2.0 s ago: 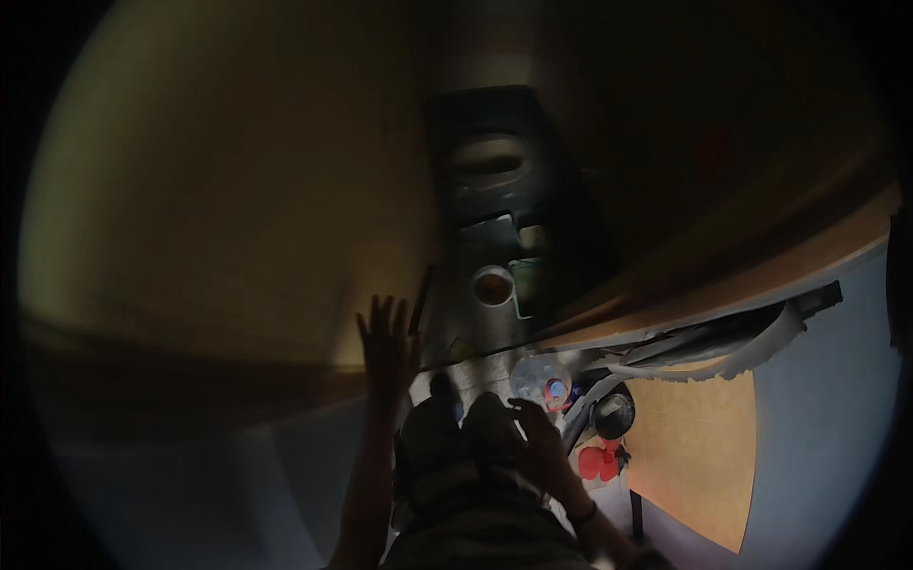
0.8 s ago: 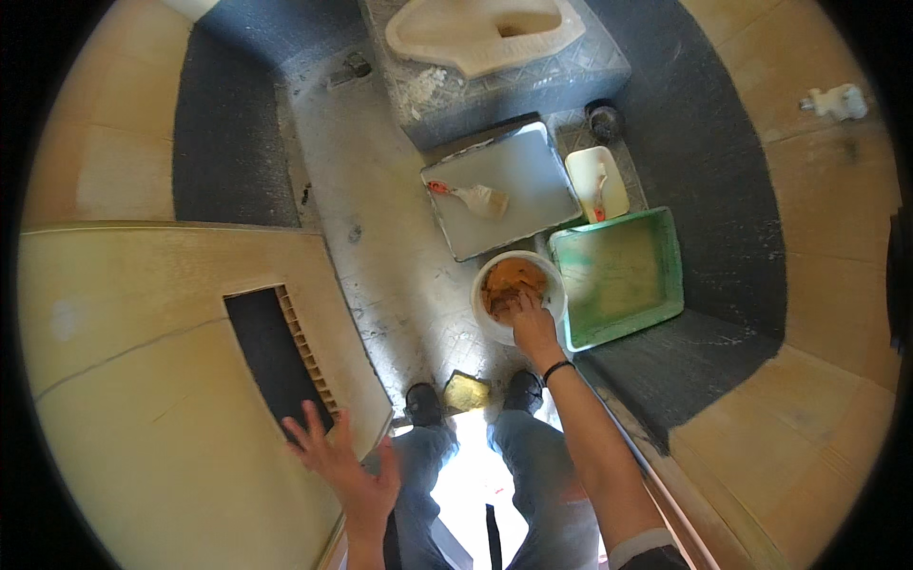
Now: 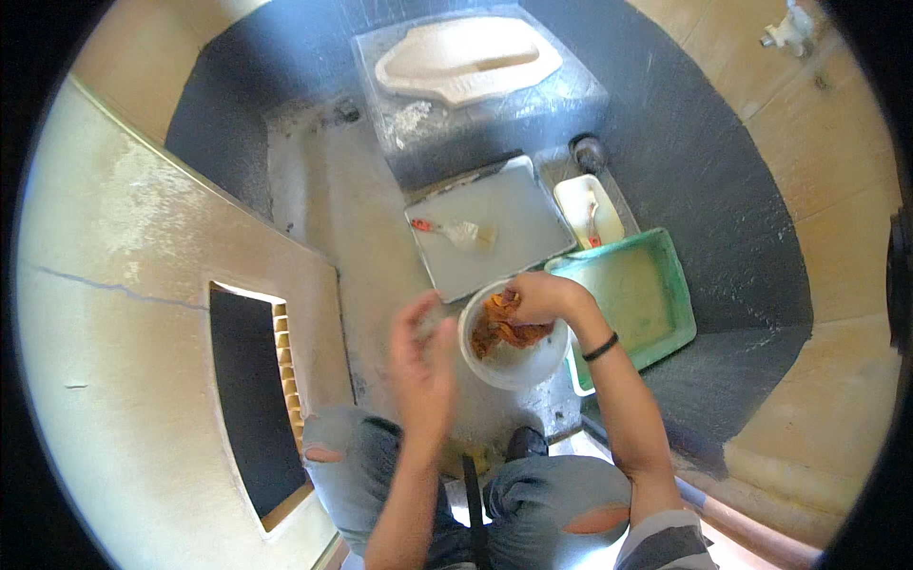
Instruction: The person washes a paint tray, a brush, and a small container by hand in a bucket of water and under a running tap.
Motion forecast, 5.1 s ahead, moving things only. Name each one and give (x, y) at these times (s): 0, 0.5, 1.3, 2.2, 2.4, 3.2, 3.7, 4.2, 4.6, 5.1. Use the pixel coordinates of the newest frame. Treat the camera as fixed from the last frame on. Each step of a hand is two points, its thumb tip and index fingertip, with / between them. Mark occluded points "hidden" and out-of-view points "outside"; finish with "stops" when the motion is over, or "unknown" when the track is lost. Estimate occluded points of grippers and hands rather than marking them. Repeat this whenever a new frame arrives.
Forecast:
orange rag: (508, 319) (505, 317) (505, 334) (540, 357) (503, 330) (552, 319) (553, 331) (565, 297) (582, 317) (532, 306)
left hand: (453, 325)/(432, 298) (476, 331)/(494, 327) (488, 325)/(512, 318) (522, 318)/(548, 324) (493, 319)/(518, 312) (528, 294)/(544, 300) (549, 314)/(564, 320) (579, 330)/(570, 325) (589, 321)/(602, 339) (557, 324)/(545, 337)
right hand: (514, 327)/(521, 315) (498, 345)/(502, 340) (504, 348)/(510, 344) (544, 323)/(551, 308) (508, 347)/(513, 336) (579, 315)/(584, 313) (570, 306)/(541, 274) (548, 251)/(545, 276) (608, 270)/(560, 260) (519, 251)/(529, 284)

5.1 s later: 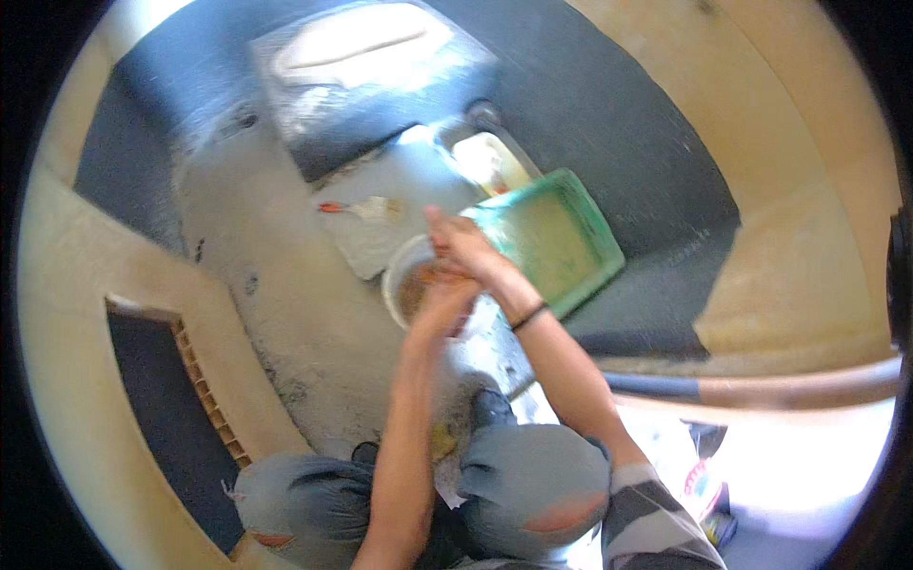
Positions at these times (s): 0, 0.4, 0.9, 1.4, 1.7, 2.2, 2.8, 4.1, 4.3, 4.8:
orange rag: (449, 268) (449, 255) (448, 239) (552, 306) (576, 356) (600, 384) (532, 328) (535, 345) stops
orange rag: (417, 291) (426, 293) (436, 296) (444, 298) (437, 306) (466, 300) (456, 287) (431, 315) (439, 313) (486, 254)
left hand: (480, 282)/(470, 299) (451, 298)/(438, 293) (462, 283)/(442, 259) (465, 311)/(443, 285) (418, 298)/(422, 281) (478, 301)/(475, 306) (463, 284)/(476, 257) (419, 324)/(417, 320) (421, 319)/(415, 315) (424, 267)/(430, 256)
right hand: (426, 211)/(443, 246) (417, 232)/(412, 247) (437, 259)/(469, 225) (550, 324)/(551, 317) (572, 375)/(585, 371) (612, 387)/(613, 393) (533, 347)/(542, 328) (436, 326)/(437, 322) (448, 322)/(448, 318) (508, 256)/(496, 200)

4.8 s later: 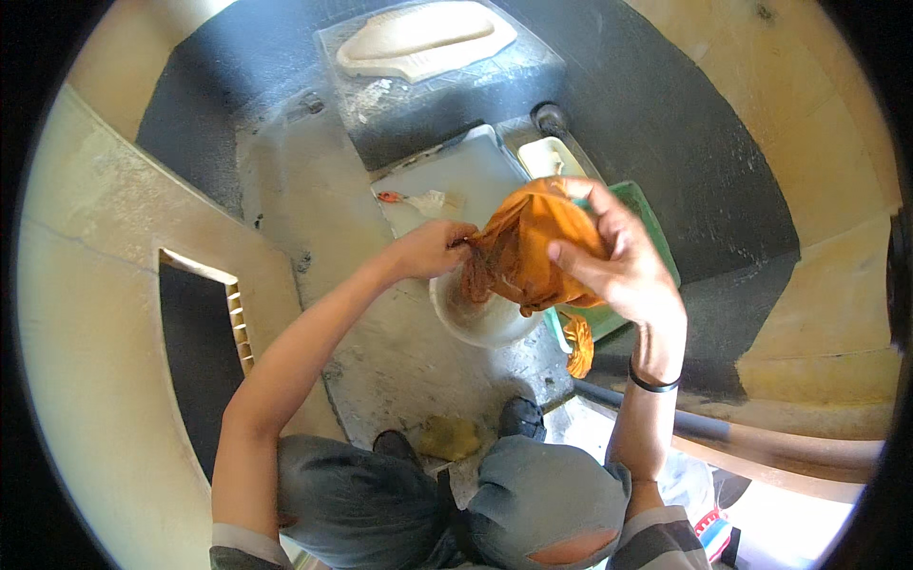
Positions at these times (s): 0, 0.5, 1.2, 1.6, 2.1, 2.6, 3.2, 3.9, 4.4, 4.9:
orange rag: (532, 249) (487, 292) (487, 276) (488, 258) (475, 236) (455, 220) (476, 234) (495, 219) (608, 311) (592, 327)
left hand: (474, 258)/(482, 249) (472, 276)/(464, 273) (451, 222)/(492, 230) (468, 238)/(497, 247) (466, 242)/(481, 257) (460, 237)/(462, 251) (485, 248)/(491, 259) (518, 282)/(501, 275) (509, 292)/(491, 267) (445, 277)/(424, 271)
right hand: (550, 251)/(544, 193) (497, 294)/(487, 280) (498, 316)/(489, 296) (490, 226)/(484, 222) (446, 193)/(439, 209) (414, 205)/(414, 198) (457, 160)/(452, 193) (473, 215)/(501, 205) (609, 332)/(632, 305) (585, 345)/(616, 322)

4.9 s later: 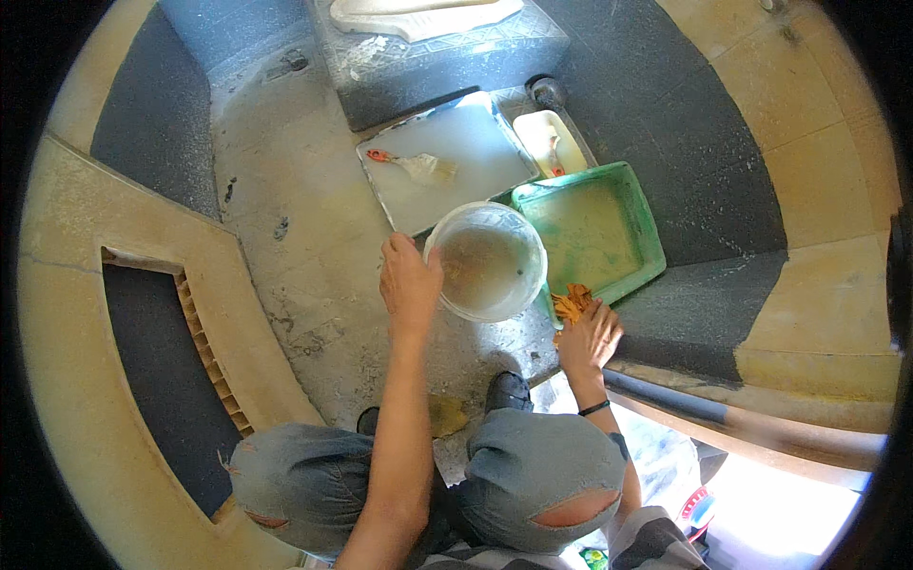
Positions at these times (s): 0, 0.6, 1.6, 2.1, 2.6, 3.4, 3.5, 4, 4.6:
translucent white plastic bucket: (485, 262) (485, 263) (476, 263) (459, 277) (480, 282) stops
orange rag: (578, 302) (579, 306) (595, 332) stops
small brownish-orange rag: hidden hidden hidden (445, 282) (451, 275) (462, 261) (463, 239) (456, 240) (466, 236)
left hand: (434, 249)/(410, 242) (440, 262)/(416, 244) (431, 268)/(417, 240) (417, 281)/(405, 253) (438, 234)/(451, 238) (442, 235)/(471, 239) (434, 222)/(469, 225) (463, 230)/(479, 243) (452, 259)/(449, 253)
right hand: (570, 320)/(602, 299) (590, 316)/(600, 313) (495, 284)/(498, 259) (459, 289)/(459, 268) (457, 285)/(459, 274) (445, 221)/(433, 229) (453, 206)/(418, 226) (405, 188)/(398, 215) (385, 208)/(402, 226)

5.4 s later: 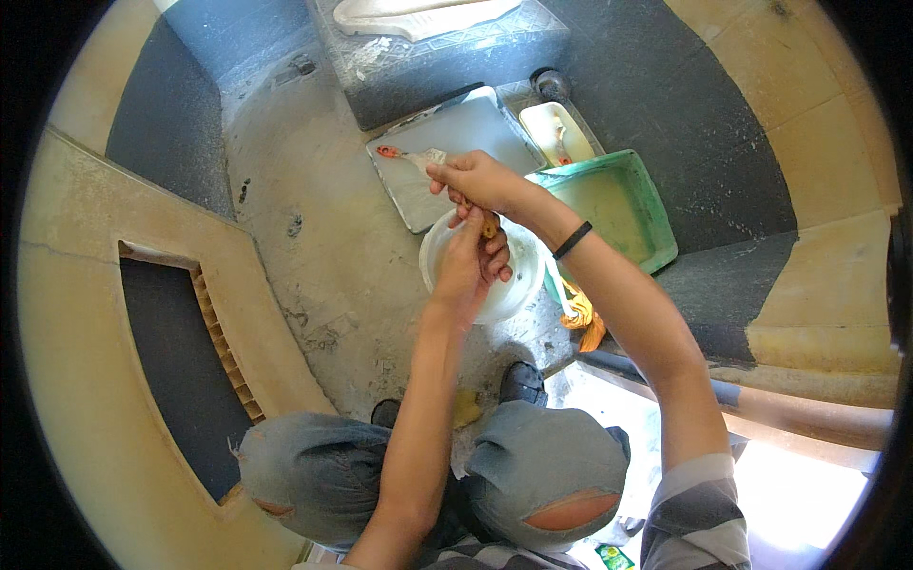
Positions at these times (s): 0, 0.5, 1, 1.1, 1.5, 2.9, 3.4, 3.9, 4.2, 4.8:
translucent white plastic bucket: (482, 265) (482, 265) (482, 265) (482, 265) (482, 265) (413, 286) (373, 267) (377, 203) (498, 30) (670, 33)
small brownish-orange rag: (484, 219) (510, 196) (598, 300) stops
left hand: (472, 208)/(495, 226) (528, 233)/(513, 236) (510, 210)/(496, 211) (508, 208)/(494, 206) (500, 199)/(489, 193) (385, 276)/(362, 300) (313, 217)/(318, 236) (288, 144)/(317, 147) (514, 116)/(513, 100) (656, 63)/(657, 52)
right hand: (427, 171)/(435, 196) (506, 201)/(519, 179) (594, 328)/(614, 296) (590, 328)/(610, 295) (593, 328)/(606, 309) (584, 320)/(596, 306) (582, 324)/(597, 302) (597, 282)/(628, 258) unknown

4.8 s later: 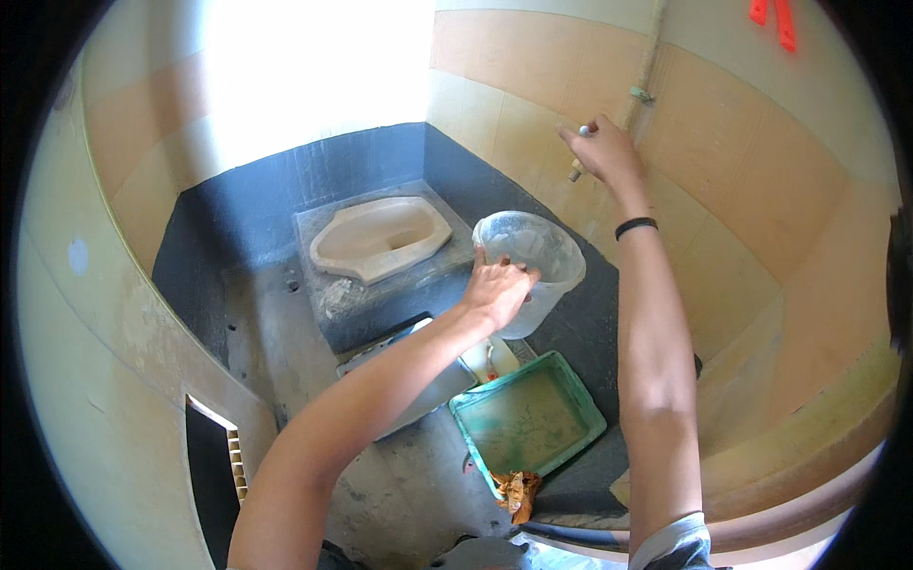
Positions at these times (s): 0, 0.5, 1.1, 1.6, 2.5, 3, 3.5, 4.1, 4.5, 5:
translucent white plastic bucket: (528, 271) (532, 249) (480, 246) (496, 342) (483, 297) (478, 310) (401, 471) (324, 433) (348, 401) (387, 410)
orange rag: (522, 503) (522, 503) (522, 503) (522, 503) (522, 503) (522, 503) (522, 503) (522, 503) (522, 503) (506, 511)
small brownish-orange rag: (525, 484) (525, 484) (525, 484) (525, 484) (525, 484) (525, 484) (525, 484) (525, 484) (525, 484) (498, 483)
left hand: (523, 299)/(524, 287) (524, 275)/(526, 263) (485, 290)/(482, 284) (438, 316)/(461, 289) (294, 410)/(281, 379) (263, 395)/(249, 375) (254, 393)/(238, 373) (303, 414)/(287, 390) (351, 442)/(350, 434) (367, 458)/(371, 457)
right hand: (580, 138)/(590, 132) (626, 155)/(648, 156) (509, 230)/(491, 239) (511, 340)/(513, 328) (486, 311)/(481, 294) (488, 321)/(487, 306) (362, 458)/(384, 431) (300, 383)/(331, 384) (496, 460)/(528, 416) (502, 488)/(508, 470)

